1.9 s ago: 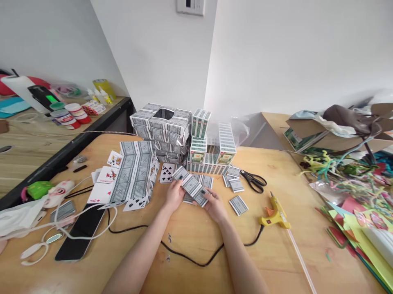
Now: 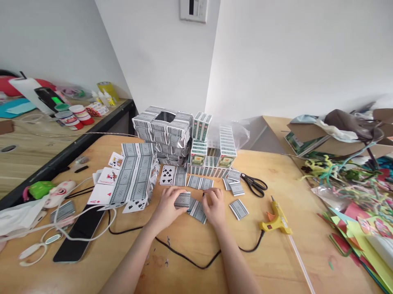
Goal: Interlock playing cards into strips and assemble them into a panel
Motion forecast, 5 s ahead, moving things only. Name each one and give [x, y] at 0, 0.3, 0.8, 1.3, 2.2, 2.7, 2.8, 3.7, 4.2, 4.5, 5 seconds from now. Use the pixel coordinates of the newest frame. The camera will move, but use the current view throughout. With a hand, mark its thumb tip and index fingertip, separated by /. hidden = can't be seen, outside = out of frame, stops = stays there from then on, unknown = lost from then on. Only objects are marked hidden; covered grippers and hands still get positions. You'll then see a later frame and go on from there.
folded square card piece: [182, 200] [197, 198] [203, 190] [204, 188] [204, 184] [203, 186] [203, 186] [205, 189] [204, 191] stops
gray-backed playing card: hidden hidden hidden [174, 176] [187, 182] [185, 182] [185, 182] [190, 188] [190, 191] stops
left hand: [186, 208]/[188, 193] [198, 205]/[203, 190] [175, 184]/[175, 177] [166, 180]/[166, 179] [183, 183]/[183, 184] [182, 183]/[181, 184] [183, 183]/[182, 185] [186, 187]/[186, 188] [187, 188]/[186, 190] stops
right hand: [205, 197]/[202, 195] [200, 197]/[198, 194] [207, 191]/[205, 191] [209, 188]/[207, 188] [208, 185]/[206, 185] [206, 186]/[205, 186] [206, 186]/[205, 185] [206, 187]/[207, 185] [202, 192]/[200, 183] [201, 192]/[200, 184] [203, 192]/[200, 186]

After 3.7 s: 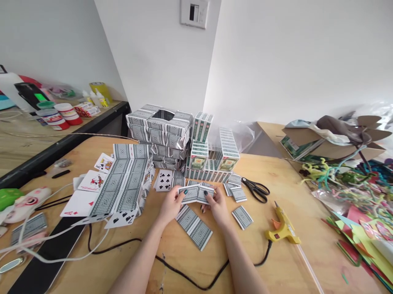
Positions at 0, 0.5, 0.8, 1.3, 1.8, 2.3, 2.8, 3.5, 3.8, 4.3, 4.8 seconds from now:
folded square card piece: [206, 194] [205, 197] [204, 198] [204, 199] [204, 201] [202, 200] [200, 201] [199, 204] [206, 190] [208, 192] [211, 187]
gray-backed playing card: [189, 194] [190, 197] [191, 198] [192, 199] [192, 199] [193, 199] [194, 199] [199, 192] [190, 189] [192, 194] [191, 190]
left hand: [185, 193]/[185, 195] [186, 194]/[185, 197] [186, 196]/[184, 199] [187, 197]/[184, 200] [188, 196]/[186, 199] [189, 194]/[187, 198] [192, 195]/[190, 198] [197, 200]/[194, 188] [190, 194]/[189, 191] [191, 196]/[192, 192] [190, 191]/[188, 183]
right hand: [207, 193]/[207, 190] [203, 198]/[200, 188] [203, 198]/[200, 189] [204, 198]/[200, 191] [202, 200]/[199, 193] [200, 198]/[197, 192] [198, 199]/[195, 192] [203, 195]/[206, 195] [209, 193]/[210, 190] [206, 196]/[210, 186] [216, 187]/[214, 185]

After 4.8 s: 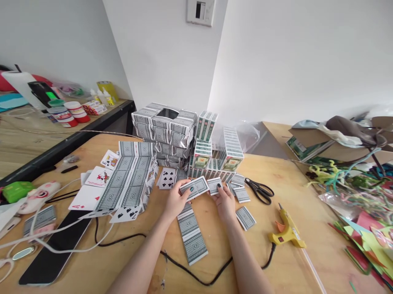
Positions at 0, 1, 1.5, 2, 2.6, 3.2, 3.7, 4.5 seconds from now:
folded square card piece: [214, 186] [213, 187] [209, 189] [208, 190] [207, 190] [203, 192] [208, 189] [211, 187]
gray-backed playing card: [194, 189] [195, 192] [195, 193] [194, 193] [194, 193] [193, 195] [193, 191] [198, 196]
left hand: [192, 190]/[191, 182] [187, 189]/[192, 183] [186, 188]/[191, 185] [185, 188]/[190, 186] [184, 189]/[190, 185] [185, 190]/[188, 182] [198, 198]/[194, 183] [180, 184]/[179, 174]
right hand: [219, 187]/[217, 185] [213, 188]/[213, 188] [211, 190]/[210, 193] [209, 191]/[208, 193] [207, 191]/[206, 196] [203, 194]/[201, 197] [210, 191]/[208, 194] [213, 191]/[214, 193]

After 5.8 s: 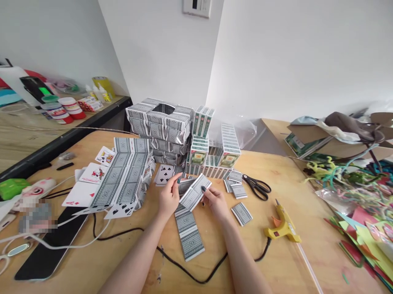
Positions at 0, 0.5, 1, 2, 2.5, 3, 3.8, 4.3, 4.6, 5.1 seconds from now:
folded square card piece: [200, 186] [200, 187] [190, 193] hidden hidden [177, 182] [187, 178] [187, 179] [188, 181] [191, 181]
gray-backed playing card: [189, 199] [194, 196] [178, 181] hidden hidden [164, 178] [172, 174] [172, 174] [174, 175] [177, 175]
gray-backed playing card: [185, 186] [191, 181] [209, 177] [199, 184] [199, 185] [196, 187] [203, 185] stops
left hand: [176, 183]/[181, 175] [195, 193]/[187, 172] [178, 179]/[177, 176] unknown
right hand: [204, 190]/[203, 196] [207, 187]/[205, 188] [216, 184]/[218, 182] [204, 190]/[206, 190] [204, 190]/[204, 189] [203, 190]/[201, 189] [207, 187]/[207, 182] stops

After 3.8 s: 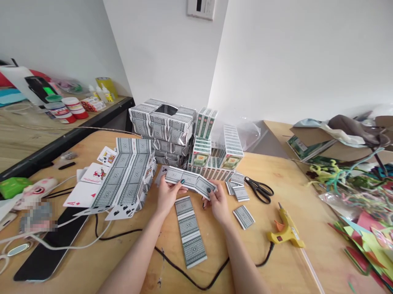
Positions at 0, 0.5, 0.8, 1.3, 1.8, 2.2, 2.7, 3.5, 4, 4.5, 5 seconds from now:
folded square card piece: [189, 180] [189, 180] [190, 182] [192, 183] [194, 184] [194, 184] [182, 174] stops
gray-backed playing card: [205, 187] [206, 188] [205, 189] [207, 189] [208, 191] [208, 190] [195, 176] stops
folded square card piece: hidden hidden hidden hidden hidden hidden [193, 187] [195, 189] [209, 184] stops
left hand: [183, 181]/[175, 176] [183, 181]/[174, 177] [184, 182]/[176, 179] [188, 184]/[178, 180] [190, 185]/[181, 181] [190, 185]/[181, 182] [178, 178]/[169, 176] stops
right hand: [209, 189]/[209, 184] [210, 190]/[208, 185] [210, 190]/[208, 185] [209, 190]/[207, 184] [209, 190]/[207, 185] [209, 190]/[207, 184] [212, 188]/[208, 180] [199, 196]/[203, 186] [213, 187]/[213, 183] [210, 188]/[211, 185] [209, 188]/[211, 184]

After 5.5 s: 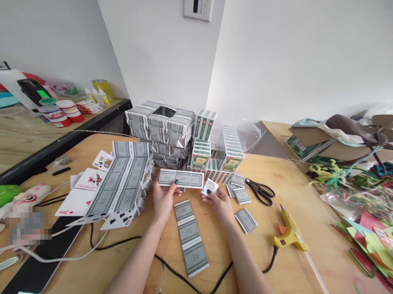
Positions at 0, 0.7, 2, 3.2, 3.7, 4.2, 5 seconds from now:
folded square card piece: [182, 179] [187, 182] [188, 185] [191, 187] [193, 188] stops
gray-backed playing card: [167, 177] [172, 179] [174, 179] [177, 181] [180, 182] stops
gray-backed playing card: [196, 180] [198, 185] [200, 191] [200, 192] [201, 192] [202, 192] [204, 192]
folded square card piece: [210, 188] [211, 189] [212, 196] [209, 197] [209, 197] [210, 198] [213, 196]
left hand: [178, 183]/[169, 181] [181, 185]/[173, 182] [182, 187]/[174, 184] [187, 188]/[177, 183] [191, 190]/[180, 185] stops
right hand: [209, 192]/[209, 187] [210, 192]/[212, 188] [208, 195]/[209, 188] [205, 197]/[206, 189] [202, 205]/[206, 189] [206, 197]/[207, 188] [210, 194]/[214, 189]

